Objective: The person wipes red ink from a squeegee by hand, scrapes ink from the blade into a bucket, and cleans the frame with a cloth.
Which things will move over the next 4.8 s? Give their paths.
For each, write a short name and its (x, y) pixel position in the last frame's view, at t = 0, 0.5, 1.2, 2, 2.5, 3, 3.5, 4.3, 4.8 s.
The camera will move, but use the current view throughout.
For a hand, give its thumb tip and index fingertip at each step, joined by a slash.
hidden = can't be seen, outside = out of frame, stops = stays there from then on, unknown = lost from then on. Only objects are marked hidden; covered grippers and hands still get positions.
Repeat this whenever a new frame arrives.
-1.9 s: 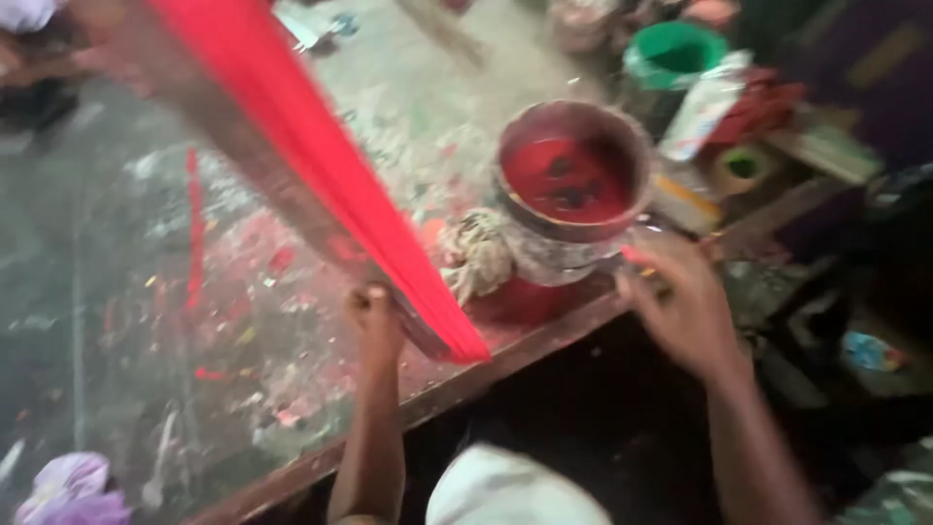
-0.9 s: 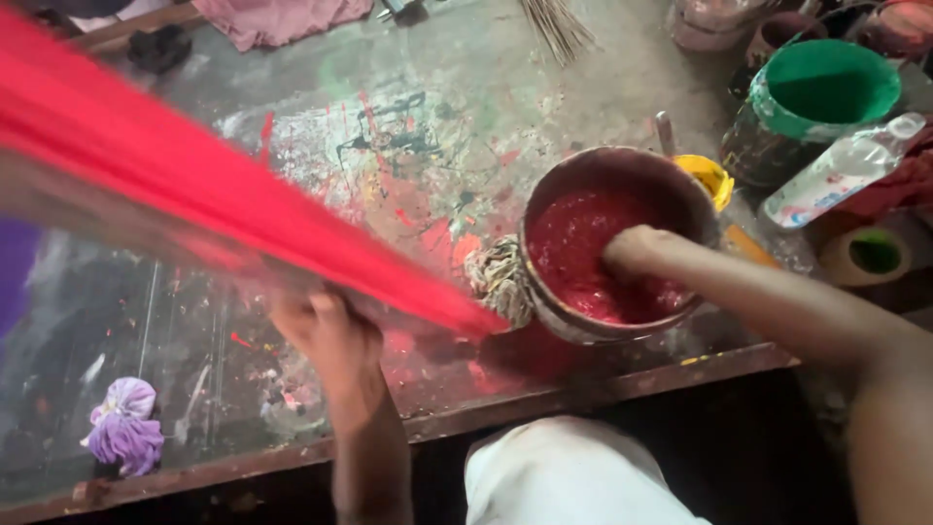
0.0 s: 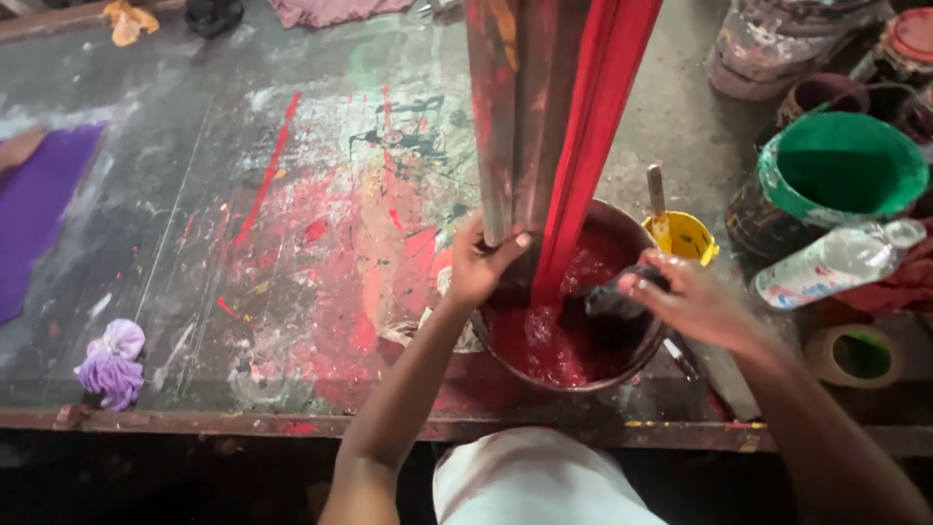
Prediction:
long squeegee with red ink: (547, 73) (469, 105) (597, 105) (566, 129) (494, 128) (523, 112) (586, 112) (539, 128) (509, 138)
dark ink-soaked cloth: (620, 296) (594, 328) (614, 260) (554, 302) (610, 346) (586, 349) (590, 243) (530, 276) (517, 263)
left hand: (526, 235)/(518, 220) (489, 203)/(490, 197) (541, 210)/(545, 187) (528, 181)/(540, 176) (472, 173)/(480, 160) (491, 197)/(493, 174) (536, 214)/(529, 194) (512, 195)/(511, 182) (489, 184)/(495, 169)
right hand: (620, 289)/(639, 263) (603, 328)/(583, 313) (624, 229)/(642, 202) (571, 287)/(567, 273) (611, 314)/(605, 295) (602, 336)/(585, 319) (613, 195)/(623, 193) (544, 238)/(543, 233) (518, 214)/(527, 214)

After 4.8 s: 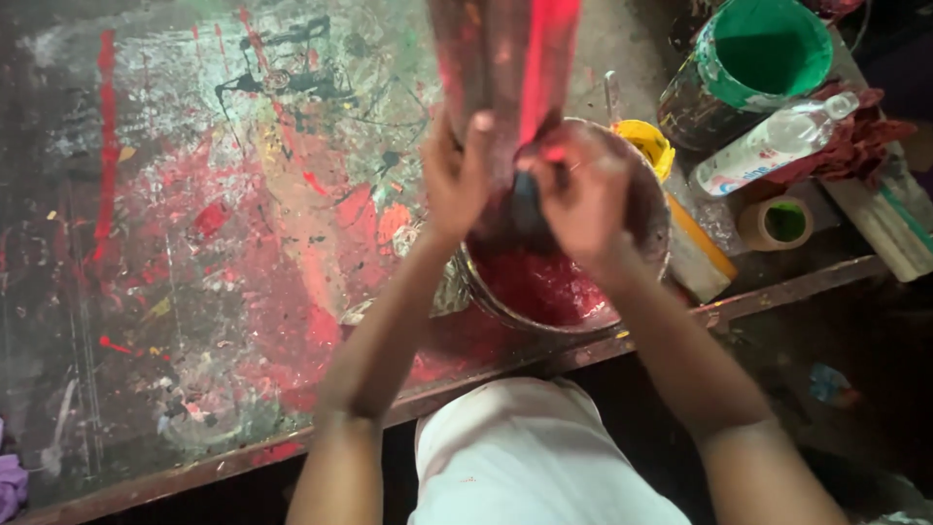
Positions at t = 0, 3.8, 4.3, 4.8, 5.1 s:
long squeegee with red ink: (503, 51) (621, 48) (641, 64) (589, 72) (511, 78)
dark ink-soaked cloth: (525, 207) hidden hidden (627, 117) (538, 213)
left hand: (488, 116)/(484, 96) (568, 164)/(558, 115) (576, 169)/(564, 133) (557, 149)/(545, 116) (493, 141)/(481, 132)

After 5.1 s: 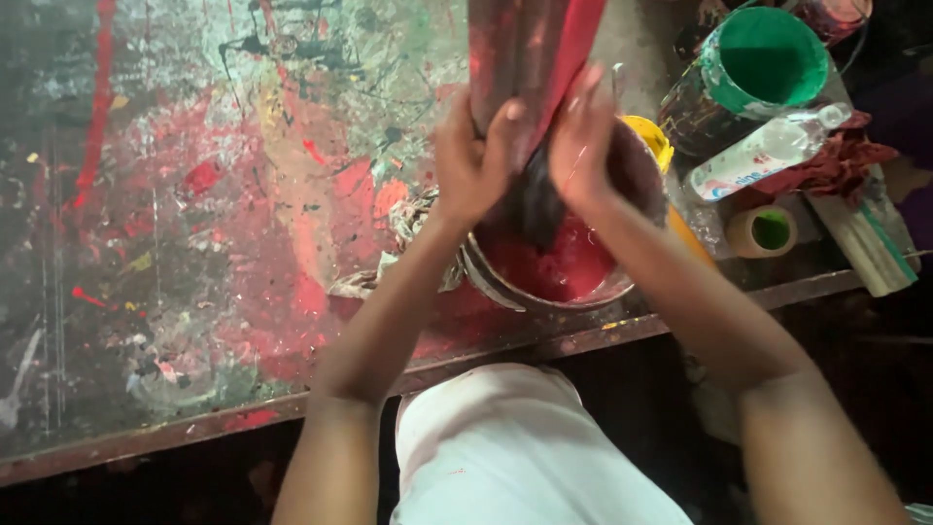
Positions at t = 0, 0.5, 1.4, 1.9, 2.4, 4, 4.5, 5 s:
long squeegee with red ink: (532, 44) (545, 62) (545, 65) (538, 19) (595, 10) (588, 32) (524, 38) (545, 42)
dark ink-soaked cloth: (539, 197) (581, 212) (589, 262) (595, 245) (658, 129) hidden (588, 182) (570, 212)
left hand: (509, 104)/(497, 97) (519, 120)/(499, 113) (526, 113)/(506, 103) (512, 105)/(495, 95) (557, 113)/(536, 104) (553, 120)/(548, 89) (503, 99)/(495, 77) (521, 109)/(511, 91)
right hand: (592, 79)/(565, 77) (580, 191)/(579, 188) (577, 247)/(570, 241) (596, 227)/(585, 221) (699, 76)/(708, 74) unknown

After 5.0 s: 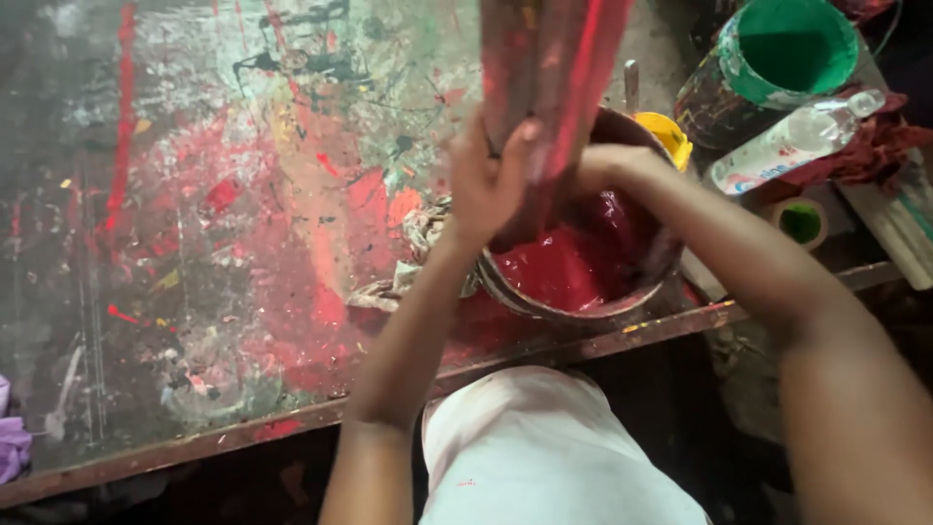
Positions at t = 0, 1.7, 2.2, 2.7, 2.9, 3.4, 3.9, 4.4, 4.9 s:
long squeegee with red ink: (551, 51) (562, 46) (576, 42) (513, 65) (494, 72) (496, 51) outside (674, 25) (564, 64)
dark ink-soaked cloth: (586, 211) hidden hidden (567, 102) (529, 173) (556, 244) (627, 162) outside (669, 157)
left hand: (529, 120)/(519, 103) (558, 118)/(545, 98) (563, 130)/(552, 112) (523, 109)/(513, 89) (491, 95)/(481, 83) (493, 88)/(485, 94) (515, 100)/(521, 90) (598, 119)/(585, 108) (523, 101)/(514, 100)

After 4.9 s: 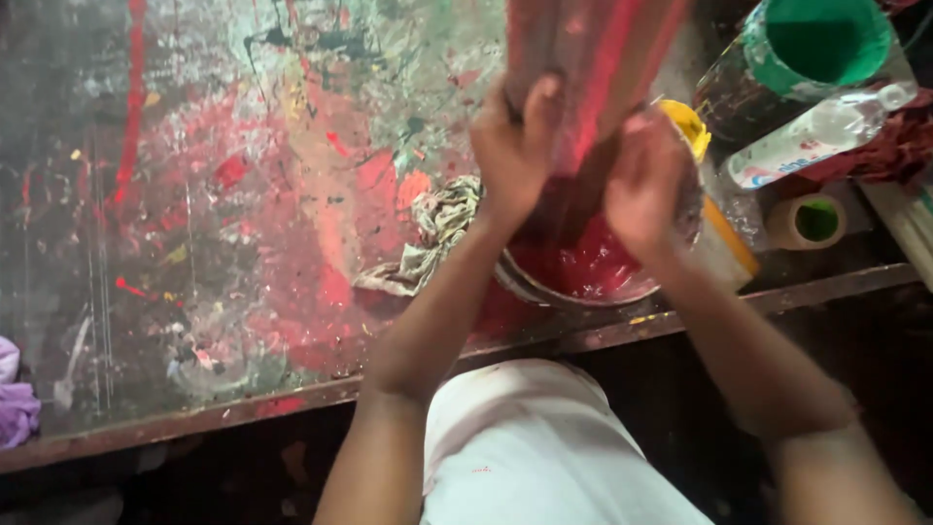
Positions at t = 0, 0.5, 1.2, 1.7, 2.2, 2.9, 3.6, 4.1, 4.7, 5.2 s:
long squeegee with red ink: (590, 44) (559, 51) (707, 14) (693, 40) (687, 38) (554, 57) outside (683, 4) (664, 38) (584, 39)
dark ink-soaked cloth: (690, 149) (607, 222) hidden hidden hidden (614, 219) (700, 144) (760, 19) (663, 63) (605, 88)
left hand: (546, 81)/(537, 81) (523, 73)/(523, 80) (626, 108)/(594, 106) (626, 108)/(592, 104) (604, 100)/(590, 92) (523, 98)/(524, 96) (597, 103)/(571, 104) (624, 128)/(601, 112) (622, 121)/(606, 111) (572, 100)/(559, 84)
right hand: (632, 132)/(629, 133) (600, 188)/(583, 191) unknown

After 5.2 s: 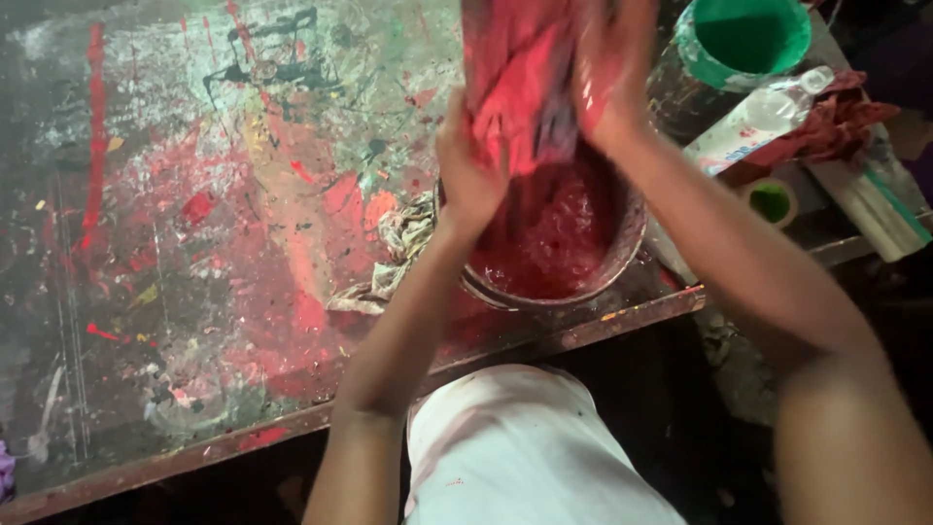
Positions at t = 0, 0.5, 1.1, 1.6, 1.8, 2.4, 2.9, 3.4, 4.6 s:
long squeegee with red ink: (503, 51) (456, 54) (534, 14) (270, 14) (178, 133) (488, 133) (421, 67) (509, 40) (508, 18)
dark ink-soaked cloth: (532, 95) (566, 221) (573, 236) (580, 253) (580, 253) (580, 253) (580, 253) (586, 228) (553, 87)
left hand: (500, 108)/(487, 95) (419, 62)/(423, 49) outside outside (178, 166)/(109, 119) (389, 181)/(380, 174) (309, 167)/(270, 180) outside (514, 134)/(498, 125)
right hand: (581, 26)/(573, 12) (554, 226)/(537, 203) (576, 169)/(559, 124) (520, 110)/(532, 85) (539, 104)/(536, 71) (560, 62)/(550, 59) (557, 211)/(550, 174) (549, 188)/(544, 184) (562, 21)/(558, 13)

